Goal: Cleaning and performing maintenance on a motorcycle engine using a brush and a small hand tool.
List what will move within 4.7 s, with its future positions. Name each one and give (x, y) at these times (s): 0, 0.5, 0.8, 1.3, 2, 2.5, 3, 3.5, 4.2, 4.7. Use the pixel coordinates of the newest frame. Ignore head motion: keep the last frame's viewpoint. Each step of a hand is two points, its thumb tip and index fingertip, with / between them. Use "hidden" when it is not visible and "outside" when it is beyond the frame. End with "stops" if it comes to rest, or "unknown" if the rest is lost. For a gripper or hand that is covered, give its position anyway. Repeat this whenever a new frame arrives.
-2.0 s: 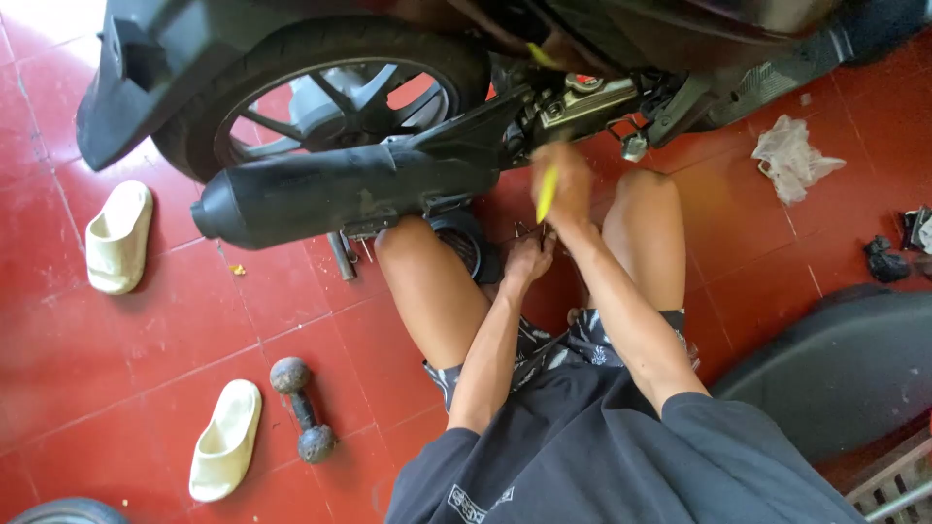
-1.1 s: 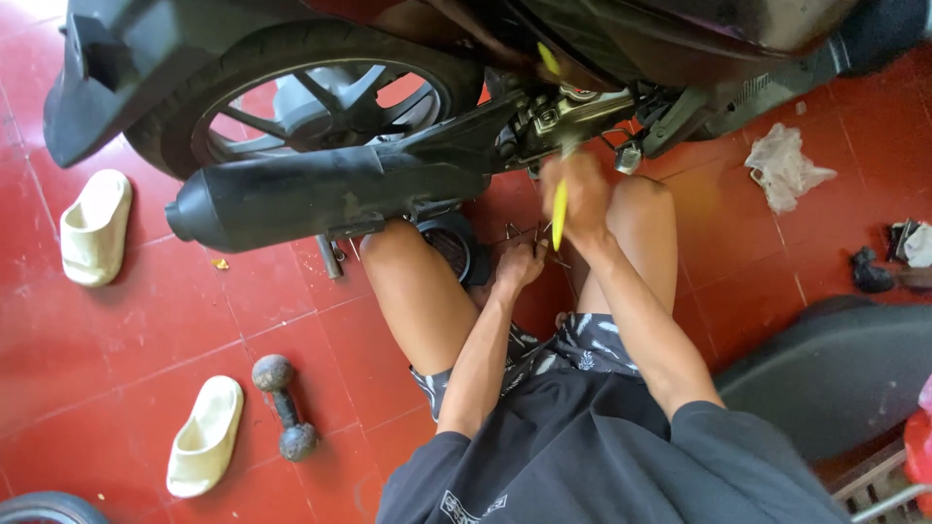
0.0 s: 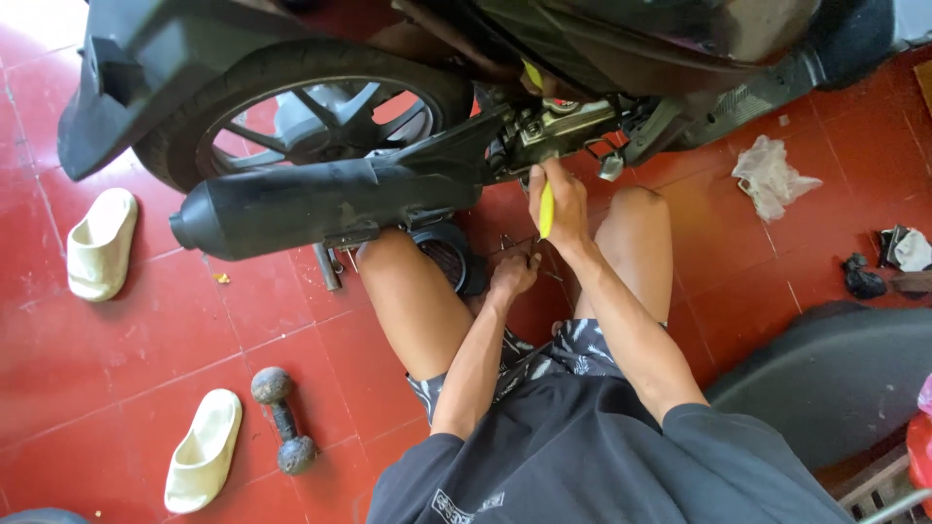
yellow-handled brush: (548, 198) (529, 189) (565, 192) (549, 194) (712, 214) (652, 196) (663, 156) (644, 153) (653, 151) (644, 149)
Y-shaped socket wrench: (521, 253) (520, 253) (515, 249) (517, 255) (546, 213) (556, 209) (540, 187) (523, 174) (530, 174) (534, 176)
left hand: (541, 252)/(525, 265) (536, 252)/(521, 265) (528, 250)/(516, 263) (525, 262)/(518, 259) (570, 212)/(560, 214) (573, 210)/(567, 208) (559, 170)/(553, 178) (540, 173)/(524, 163) (547, 160)/(540, 147) (551, 161)/(542, 146)
right hand: (535, 169)/(529, 174) (501, 172)/(506, 182) (561, 158)/(555, 163) (531, 163)/(531, 168) (675, 207)/(691, 203) (628, 194)/(628, 186) (648, 140)/(655, 145) (633, 141)/(629, 137) (644, 140)/(642, 133) (636, 141)/(635, 133)

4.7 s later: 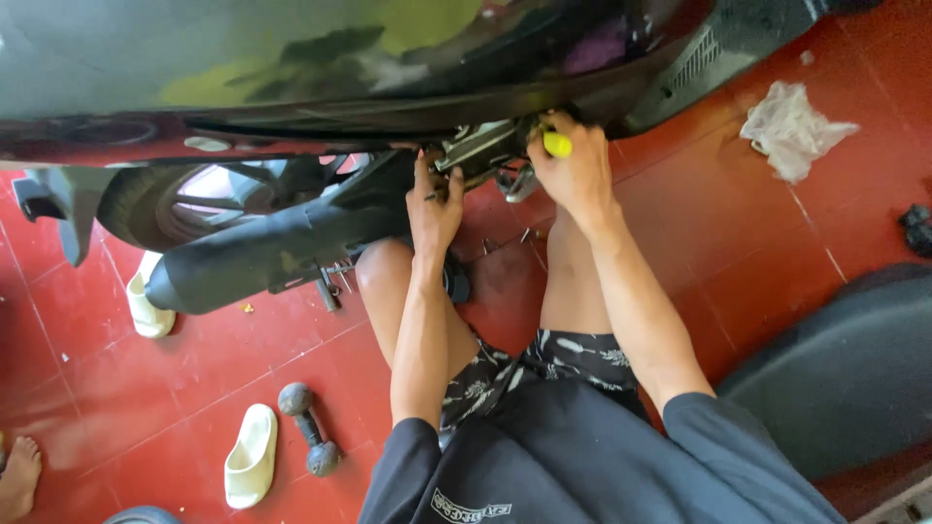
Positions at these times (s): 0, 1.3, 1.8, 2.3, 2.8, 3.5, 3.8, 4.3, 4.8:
yellow-handled brush: (552, 141) (542, 162) (549, 154) (537, 135) (488, 145) (547, 130) (487, 149) (494, 155) (516, 180)
Y-shaped socket wrench: (438, 189) (440, 194) (437, 193) (440, 192) (453, 190) (453, 192) (456, 191) (464, 192) (478, 210)
left hand: (452, 171)/(443, 156) (454, 174)/(449, 160) (453, 174)/(448, 162) (456, 174)/(452, 165) (464, 191)/(455, 185) (465, 186)/(460, 181) (471, 187)/(464, 184) (477, 194)/(471, 188) (482, 212)/(472, 214)
right hand: (538, 135)/(541, 124) (523, 157)/(519, 145) (524, 151)/(522, 134) (527, 126)/(536, 133) (460, 151)/(465, 153) (537, 134)/(537, 130) (475, 161)/(473, 151) (480, 166)/(475, 157) (498, 181)/(504, 172)

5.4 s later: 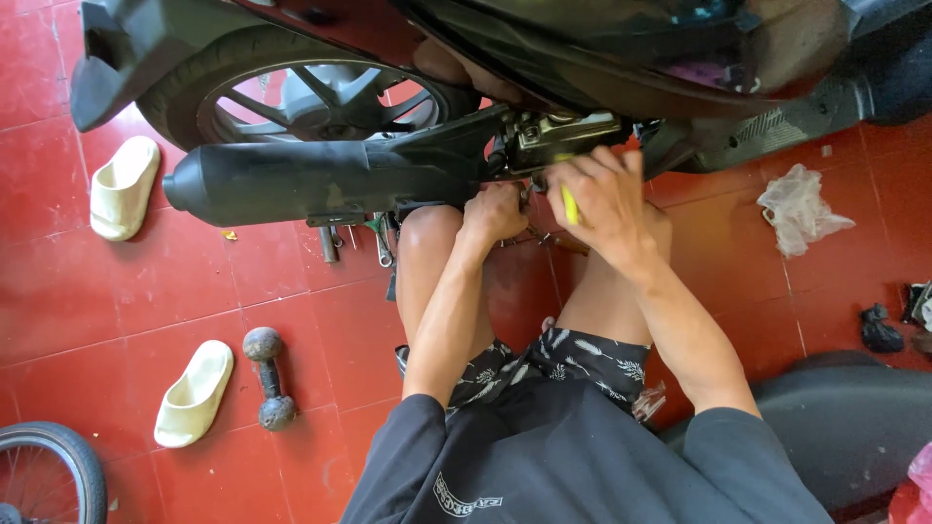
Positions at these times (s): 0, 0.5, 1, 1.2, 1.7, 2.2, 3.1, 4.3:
yellow-handled brush: (568, 198) (575, 193) (532, 181) (546, 191) (564, 181) (533, 191) (609, 157) (607, 158)
Y-shaped socket wrench: (521, 208) (521, 205) (519, 222) (522, 224) (524, 208) (527, 223) (528, 218) (463, 159)
left hand: (521, 213)/(510, 208) (522, 214)/(510, 211) (522, 216)/(511, 207) (521, 217)/(510, 212) (528, 219)/(510, 214) (528, 224)/(516, 216) (534, 221)/(524, 216) (481, 135)/(492, 157)
right hand: (554, 180)/(553, 178) (558, 185)/(556, 177) (518, 175)/(516, 168) (533, 185)/(528, 178) (559, 189)/(549, 185) (525, 198)/(504, 167) (616, 160)/(612, 152) (603, 139)/(596, 145)

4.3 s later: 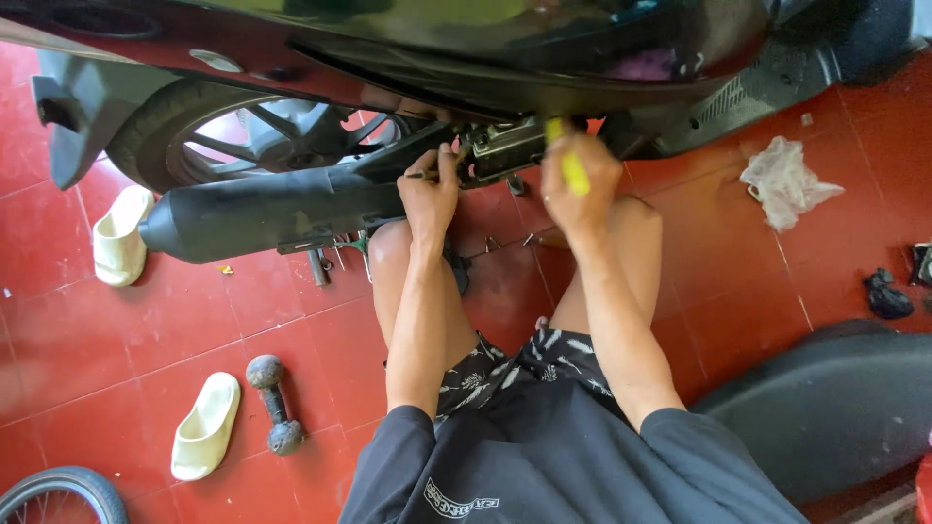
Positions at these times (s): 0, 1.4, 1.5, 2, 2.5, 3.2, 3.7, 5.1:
yellow-handled brush: (566, 157) (608, 151) (588, 150) (570, 158) (569, 159) (543, 178) (551, 173) (560, 165)
Y-shaped socket wrench: (428, 173) (435, 178) (441, 178) stops
left hand: (442, 149)/(457, 168) (448, 151)/(458, 158) (455, 153)/(463, 159) stops
right hand: (559, 139)/(554, 145) (607, 135)/(588, 125) (576, 139)/(568, 133) (562, 146)/(556, 141) (562, 149)/(551, 147) (542, 170)/(526, 166) (538, 155)/(527, 151) (554, 156)/(538, 154)

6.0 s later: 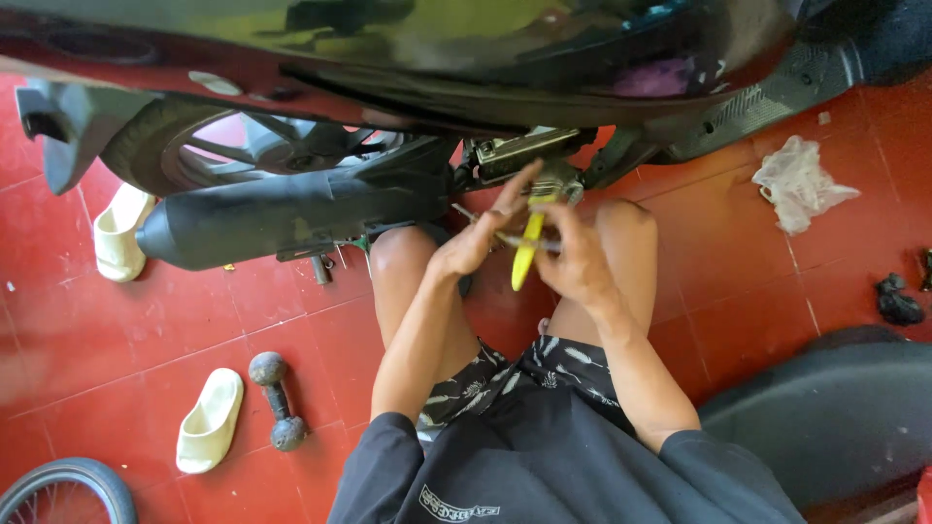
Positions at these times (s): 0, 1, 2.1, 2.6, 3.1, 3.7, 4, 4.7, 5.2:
yellow-handled brush: (533, 230) (474, 197) (497, 202) (482, 195) (489, 201) (474, 193) (471, 187) (463, 173) (458, 164)
Y-shaped socket wrench: (498, 233) (573, 210) (543, 263) (588, 187) (572, 223) (587, 173) (577, 170) (572, 167) (568, 167)
left hand: (516, 209)/(541, 154) (509, 194)/(508, 184) (523, 213)/(528, 213) (515, 194)/(517, 177) (512, 191)/(517, 197) (499, 178)/(498, 164) (509, 175)/(504, 169) (503, 173)/(491, 155) (506, 165)/(488, 140)
right hand: (532, 241)/(536, 205) (583, 181)/(564, 203) (543, 280)/(521, 263) (564, 193)/(576, 173) (547, 232)/(569, 211) (566, 156)/(565, 161) (560, 157)/(570, 183) (557, 153)/(567, 177) (552, 158)/(551, 159)

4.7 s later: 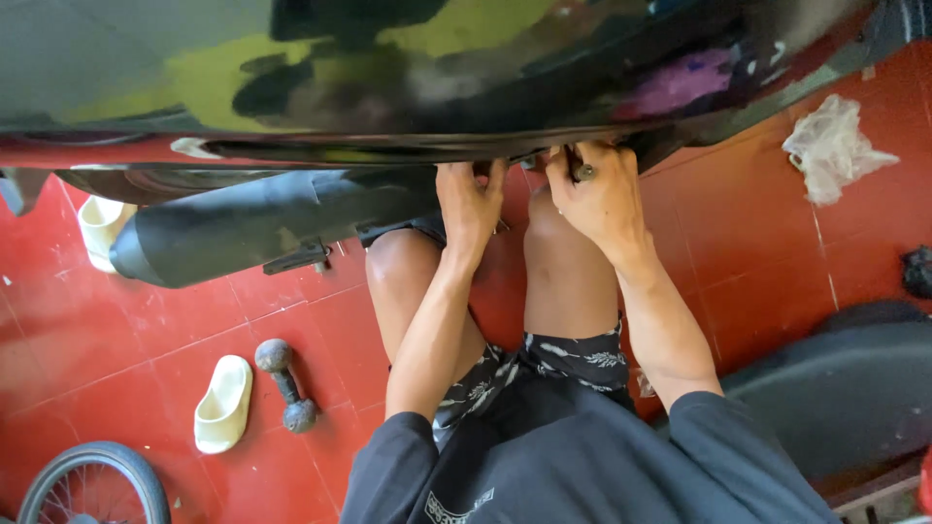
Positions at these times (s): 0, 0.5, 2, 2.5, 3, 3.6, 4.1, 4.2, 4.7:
yellow-handled brush: (458, 167) (453, 155) (461, 143) stops
Y-shaped socket wrench: (578, 167) (574, 163) (585, 154) (581, 153) (580, 146) (577, 145) (577, 145) (577, 153) (578, 153)
left hand: (502, 165)/(489, 145) (505, 156)/(485, 127) (510, 144)/(495, 130) (511, 144)/(493, 129) (510, 144)/(493, 131) (509, 142)/(492, 124) (512, 144)/(493, 129) stops
right hand: (561, 151)/(572, 179) (556, 154)/(555, 154) (566, 147)/(561, 147) (560, 150)/(553, 138) (557, 138)/(555, 146) (554, 141)/(558, 145) (560, 141)/(555, 140) stops

